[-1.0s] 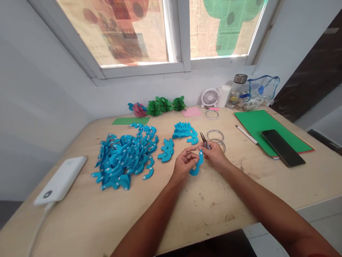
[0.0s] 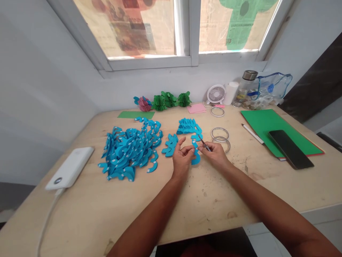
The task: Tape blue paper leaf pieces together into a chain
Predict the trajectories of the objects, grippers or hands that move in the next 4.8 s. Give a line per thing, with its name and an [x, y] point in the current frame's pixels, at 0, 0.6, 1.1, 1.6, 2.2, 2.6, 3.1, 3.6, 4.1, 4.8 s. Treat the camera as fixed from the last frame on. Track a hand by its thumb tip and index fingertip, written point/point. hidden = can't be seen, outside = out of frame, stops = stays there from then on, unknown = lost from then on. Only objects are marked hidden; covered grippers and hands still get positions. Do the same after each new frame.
short chain of blue paper leaves: [196, 153] [198, 152] [196, 150] [196, 150] [196, 152] [195, 150] [196, 151] [198, 150] [193, 146] [192, 146]
left hand: [195, 149]/[185, 139] [200, 152]/[199, 154] [197, 149]/[198, 151] [197, 149]/[198, 152] [198, 151]/[198, 152] [196, 150]/[196, 151] [200, 151]/[198, 152] [200, 153]/[194, 148] [193, 149]/[194, 146] [194, 148]/[193, 145]

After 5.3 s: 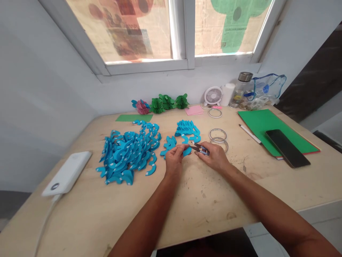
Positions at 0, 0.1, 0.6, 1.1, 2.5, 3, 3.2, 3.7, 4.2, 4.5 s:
small thread snips: [199, 148] [198, 149] [198, 152] [197, 152] [200, 150] [217, 139] [217, 141] [226, 147] stops
short chain of blue paper leaves: [186, 147] [188, 148] [191, 148] [186, 147] [186, 145] [191, 147] [194, 148] [201, 153] [202, 153] [203, 151]
left hand: [186, 146]/[188, 146] [187, 146]/[190, 146] [191, 150]/[191, 150] [187, 147]/[187, 146] [187, 147]/[187, 146] [192, 150]/[192, 149] [194, 151]/[194, 151] [203, 157]/[203, 158] stops
right hand: [197, 154]/[196, 146] [196, 155]/[195, 147] [196, 155]/[198, 152] [197, 155]/[197, 150] [201, 154]/[201, 148] [217, 143]/[219, 144] [216, 143]/[219, 143] [200, 148]/[201, 153] [201, 147]/[204, 152] [202, 145]/[204, 149]

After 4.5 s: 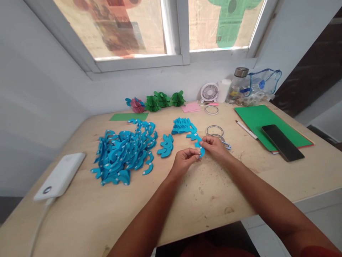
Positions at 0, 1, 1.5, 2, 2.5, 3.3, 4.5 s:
short chain of blue paper leaves: [200, 148] [193, 148] [193, 146] stops
left hand: [200, 156]/[200, 156] [197, 152]/[195, 147] [195, 151]/[191, 143] [194, 153]/[190, 146] [194, 149]/[191, 147] [192, 150]/[187, 146] [194, 151]/[188, 145]
right hand: [199, 142]/[201, 147] [197, 149]/[197, 149] [197, 148]/[198, 148] [196, 151]/[196, 152] [197, 146]/[197, 147] [196, 149]/[196, 151] [196, 150]/[195, 151]

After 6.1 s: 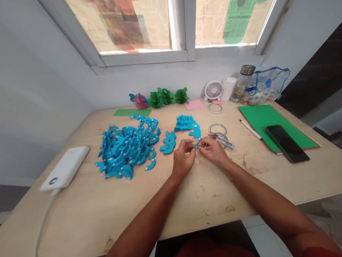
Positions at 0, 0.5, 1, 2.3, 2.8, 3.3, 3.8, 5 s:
short chain of blue paper leaves: [197, 143] [197, 143] [196, 142] [195, 140] [199, 141] [199, 141] [202, 144] [195, 153]
left hand: [195, 150]/[193, 143] [195, 149]/[192, 143] [195, 148]/[189, 142] [194, 147]/[189, 140] [198, 150]/[193, 141] [198, 150]/[192, 141] [198, 150]/[193, 140] [190, 146]/[188, 137]
right hand: [200, 148]/[199, 150] [199, 147]/[199, 149] [199, 147]/[198, 149] [201, 145]/[199, 146] [200, 142]/[200, 145] [202, 142]/[201, 146] [202, 140]/[206, 146] [196, 149]/[197, 154]

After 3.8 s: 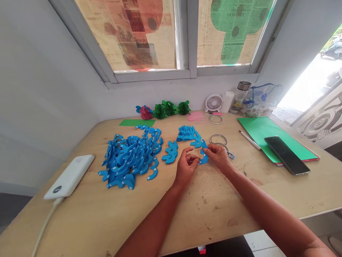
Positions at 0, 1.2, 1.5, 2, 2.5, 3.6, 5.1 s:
short chain of blue paper leaves: [203, 153] [196, 163] [198, 163] [191, 163] [197, 167] stops
left hand: [199, 159]/[194, 150] [192, 156]/[190, 147] [198, 156]/[194, 148] [195, 155]/[195, 149] [202, 160]/[201, 148] stops
right hand: [203, 150]/[207, 156] [197, 159]/[199, 164] [198, 159]/[200, 166] [200, 155]/[201, 159] [203, 151]/[201, 152] [206, 150]/[204, 151] [232, 154]/[227, 151]

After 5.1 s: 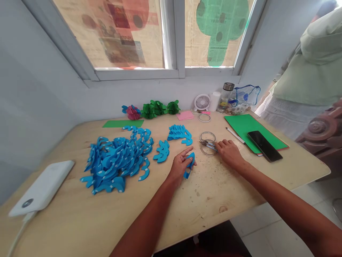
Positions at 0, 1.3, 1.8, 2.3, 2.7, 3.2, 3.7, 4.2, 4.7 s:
left hand: [195, 157]/[193, 147] [195, 160]/[197, 151] [196, 160]/[198, 152] [197, 161]/[199, 151] [199, 162]/[202, 151] [199, 162]/[202, 150] [197, 161]/[200, 149] [199, 165]/[201, 151] [196, 161]/[197, 148]
right hand: [220, 149]/[216, 147] [201, 150]/[199, 149] [199, 152]/[197, 156] [198, 150]/[199, 156] [201, 147]/[200, 159] [201, 146]/[201, 158] [200, 149]/[197, 157] [201, 151]/[200, 157] [210, 143]/[208, 145]

